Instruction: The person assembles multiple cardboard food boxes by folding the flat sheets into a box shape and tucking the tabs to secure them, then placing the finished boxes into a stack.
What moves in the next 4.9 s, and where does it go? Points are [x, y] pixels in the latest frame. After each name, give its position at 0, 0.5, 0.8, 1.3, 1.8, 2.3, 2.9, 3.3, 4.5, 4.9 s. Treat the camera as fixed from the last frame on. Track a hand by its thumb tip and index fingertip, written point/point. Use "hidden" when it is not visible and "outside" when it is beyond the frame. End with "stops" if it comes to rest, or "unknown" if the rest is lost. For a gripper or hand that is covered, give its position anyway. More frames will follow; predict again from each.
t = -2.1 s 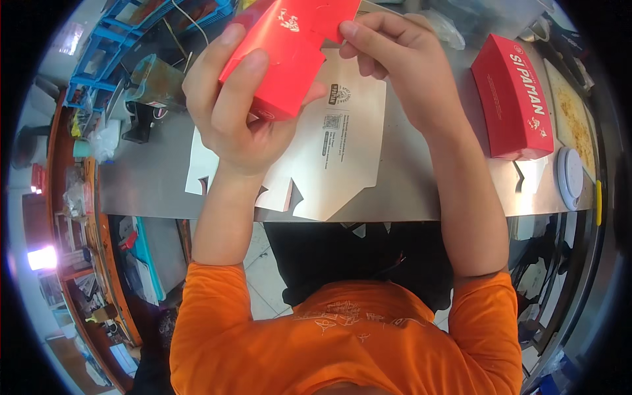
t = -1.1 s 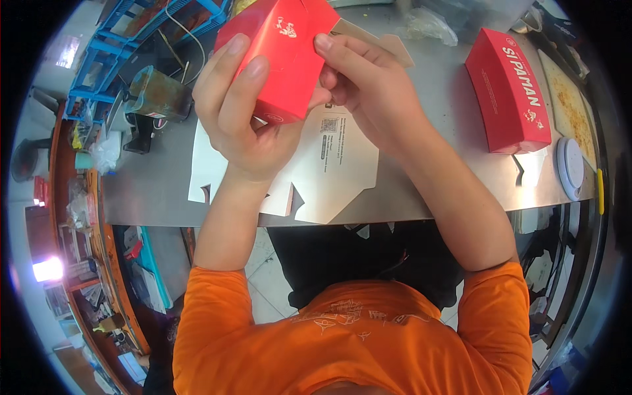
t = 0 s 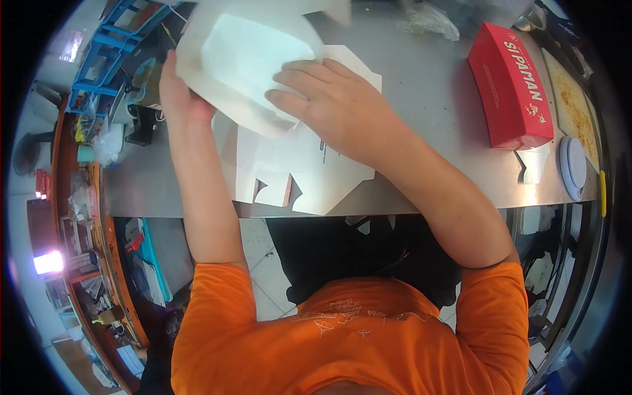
red and white cardboard food box: [252, 64] [289, 35] [293, 43] [290, 47] [310, 32] [334, 27] [323, 30] [329, 26] [334, 22] [320, 16]
left hand: [168, 57]/[196, 39] [270, 42]/[256, 8] [312, 84]/[289, 26] [260, 64]/[263, 37] [267, 62]/[284, 38] [300, 74]/[322, 50] [294, 55]/[280, 36] [295, 58]/[298, 42] [306, 67]/[308, 42] [295, 52]/[281, 44]
right hand: [302, 107]/[278, 96] [325, 86]/[310, 71] [323, 100]/[311, 91] [326, 92]/[317, 80] [340, 73]/[344, 73] [337, 58]/[334, 61] [332, 68]/[334, 74] [336, 74]/[335, 75] [331, 68]/[327, 65] [318, 89]/[300, 74]

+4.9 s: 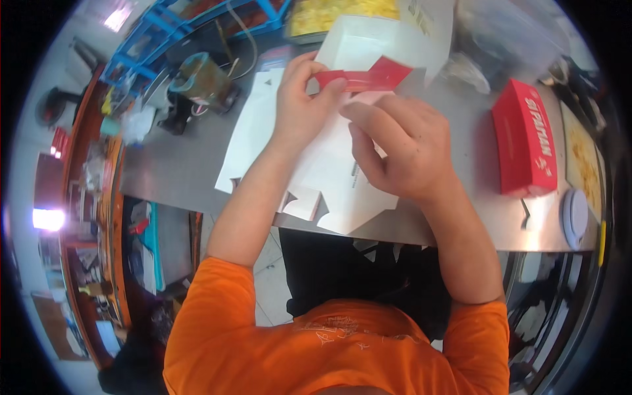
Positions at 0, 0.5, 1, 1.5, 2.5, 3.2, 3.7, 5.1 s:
red and white cardboard food box: [367, 54] [360, 48] [357, 48] [359, 65] [339, 55] [380, 45] [332, 68] [357, 77]
left hand: [340, 83]/[329, 73] [340, 82]/[330, 73] [331, 73]/[324, 74] [354, 99]/[344, 93] [323, 73]/[315, 77] [348, 97]/[341, 66] [268, 54]/[288, 49] [290, 57]/[317, 50]
right hand: [361, 123]/[351, 108] [380, 88]/[390, 54] [401, 77]/[408, 64] [377, 99]/[370, 73] [382, 87]/[392, 51] [393, 68]/[410, 57] [367, 101]/[380, 60] [420, 55]/[408, 50]

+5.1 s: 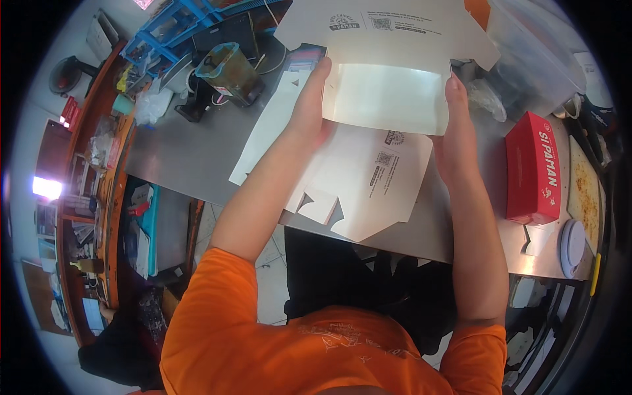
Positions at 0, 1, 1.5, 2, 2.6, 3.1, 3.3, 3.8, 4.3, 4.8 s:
red and white cardboard food box: [387, 89] [389, 89] [386, 89] [388, 91] [389, 89] [388, 87] [395, 87] [393, 87] [402, 83] [394, 92]
left hand: [326, 59]/[351, 57] [331, 62]/[343, 54] [328, 59]/[336, 48] [333, 61]/[345, 58] [335, 62]/[340, 57] [337, 61]/[341, 52] [341, 63]/[343, 52] [336, 61]/[331, 52] [348, 63]/[341, 52] [339, 63]/[345, 54]
right hand: [452, 78]/[439, 70] [451, 81]/[444, 69] [450, 80]/[446, 68] [450, 79]/[440, 67] [445, 84]/[443, 70] [437, 88]/[445, 69] [444, 89]/[453, 71] [444, 94]/[448, 73] [460, 89]/[442, 73] [445, 96]/[437, 77]

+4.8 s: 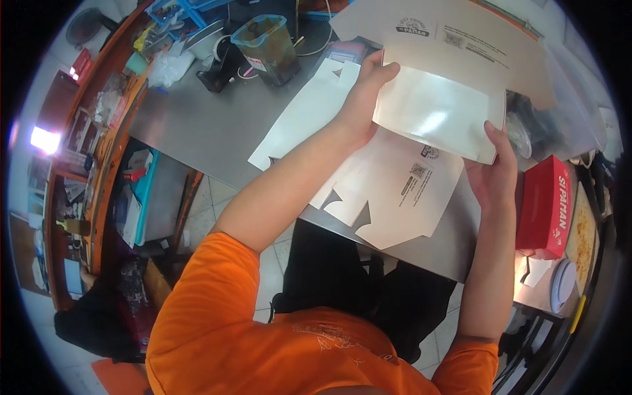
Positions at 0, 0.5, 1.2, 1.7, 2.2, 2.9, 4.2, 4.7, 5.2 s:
left hand: [396, 65]/[395, 56] [388, 61]/[394, 56] [392, 62]/[398, 57] [389, 61]/[395, 55] [390, 63]/[394, 54] [398, 66]/[392, 53] [387, 60]/[373, 56] [386, 60]/[375, 54] [387, 56]/[375, 51]

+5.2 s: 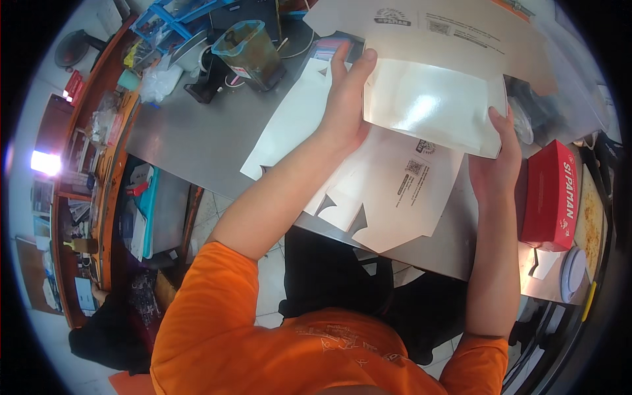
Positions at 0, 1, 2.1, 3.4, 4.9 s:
red and white cardboard food box: [434, 99] [410, 80] [433, 72] [534, 274] [515, 202]
red and white cardboard food box: [549, 195] [549, 195] [549, 195] [549, 195] [513, 173]
left hand: [371, 51]/[360, 46] [351, 45]/[342, 37] [314, 44]/[326, 11] [455, 217]/[457, 205] [471, 207]/[507, 172]
right hand: [494, 110]/[491, 90] [471, 111]/[503, 91] [477, 308]/[485, 321] [500, 311]/[530, 305] [478, 239]/[480, 223]

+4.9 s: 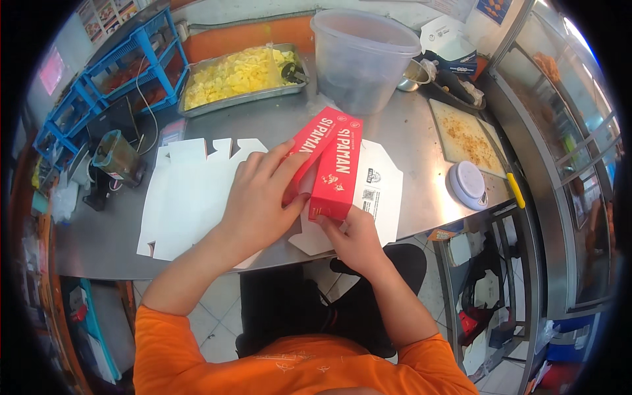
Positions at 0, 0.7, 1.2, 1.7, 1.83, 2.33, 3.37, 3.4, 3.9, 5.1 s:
red and white cardboard food box: [338, 170] [329, 161] [328, 156] [329, 156] [327, 155] [330, 156] [322, 153] [322, 154] [323, 157] [332, 162]
red and white cardboard food box: [310, 150] [300, 142] [296, 141] [302, 140] [301, 139] [304, 141] [295, 137] [295, 137] [294, 139] [306, 142]
left hand: [296, 197]/[304, 153] [290, 189]/[294, 147] [289, 188]/[294, 151] [290, 192]/[299, 157] [290, 193]/[299, 157] [296, 197]/[297, 146] [289, 188]/[280, 143] [289, 188]/[280, 143] [290, 191]/[282, 144] [293, 202]/[293, 153]
right hand: [321, 216]/[317, 204] [308, 204]/[308, 190] [309, 199]/[307, 185] [303, 198]/[301, 185] [303, 197]/[300, 185] [310, 195]/[308, 182] [300, 197]/[302, 187] [300, 197]/[303, 188] [308, 198]/[314, 195] [310, 215]/[314, 207]

